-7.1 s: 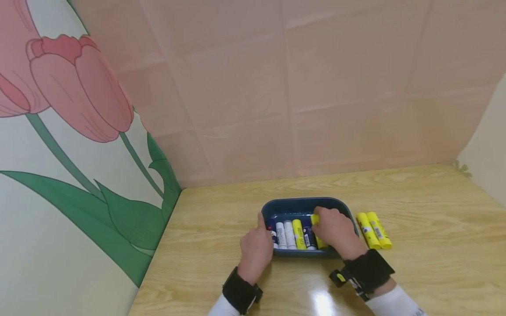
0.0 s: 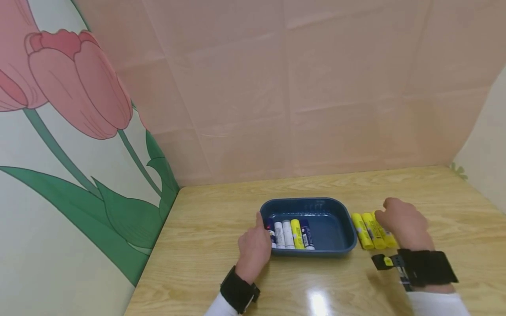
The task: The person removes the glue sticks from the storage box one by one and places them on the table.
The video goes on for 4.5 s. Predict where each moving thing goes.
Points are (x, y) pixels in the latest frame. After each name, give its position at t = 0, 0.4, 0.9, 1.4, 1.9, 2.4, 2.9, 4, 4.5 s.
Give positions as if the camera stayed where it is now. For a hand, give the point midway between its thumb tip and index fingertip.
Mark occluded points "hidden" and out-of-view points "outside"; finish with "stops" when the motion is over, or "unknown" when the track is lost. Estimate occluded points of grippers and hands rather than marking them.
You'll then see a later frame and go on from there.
dark blue glue stick with white base: (307, 234) (307, 234) (307, 234) (307, 234) (307, 234) (307, 236) (307, 235) (319, 231) (332, 224)
right hand: (399, 213) (379, 205) (344, 206) (321, 216) (316, 221) (317, 224) (317, 224) (326, 218) (340, 212)

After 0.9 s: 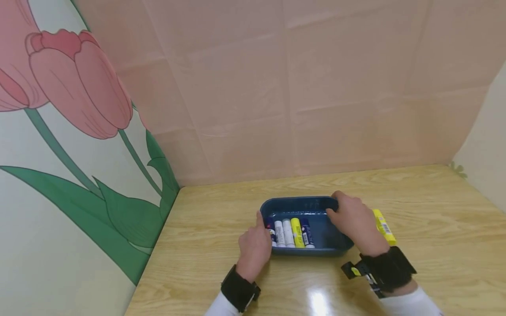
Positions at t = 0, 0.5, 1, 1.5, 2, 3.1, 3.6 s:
dark blue glue stick with white base: (306, 233) (306, 233) (306, 233) (307, 235) (307, 233) (319, 230) (332, 223)
right hand: (344, 205) (321, 215) (316, 220) (317, 222) (317, 223) (326, 217) (340, 210)

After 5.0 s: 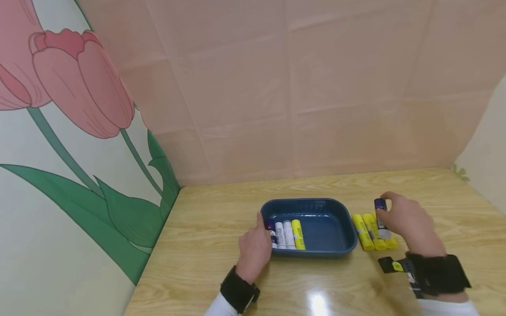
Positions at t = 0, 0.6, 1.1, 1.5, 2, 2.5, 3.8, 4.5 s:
dark blue glue stick with white base: (383, 219) (401, 220) (402, 226) (401, 228) (399, 229) (397, 228) (394, 228) (396, 236)
right hand: (396, 206) (414, 207) (412, 213) (411, 214) (410, 215) (411, 222) (411, 224) (402, 209)

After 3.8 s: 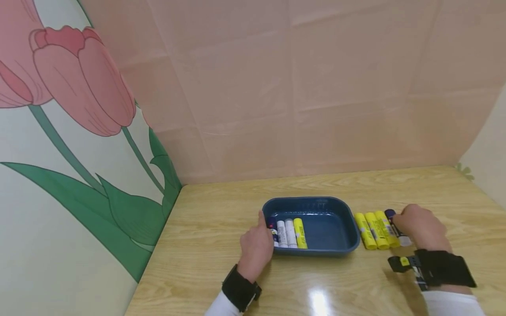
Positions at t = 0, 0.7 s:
right hand: (414, 223) (405, 208)

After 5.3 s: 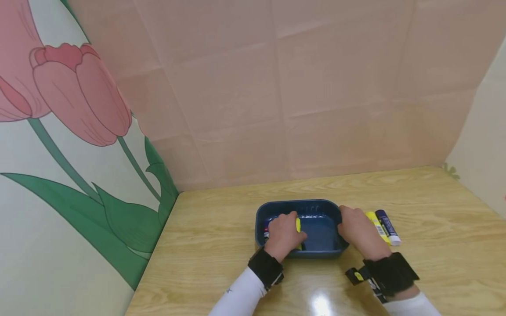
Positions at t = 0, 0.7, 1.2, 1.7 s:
yellow glue stick: (299, 233) (289, 230) (268, 225) (249, 224)
left hand: (313, 226) (303, 218) (283, 213) (264, 213)

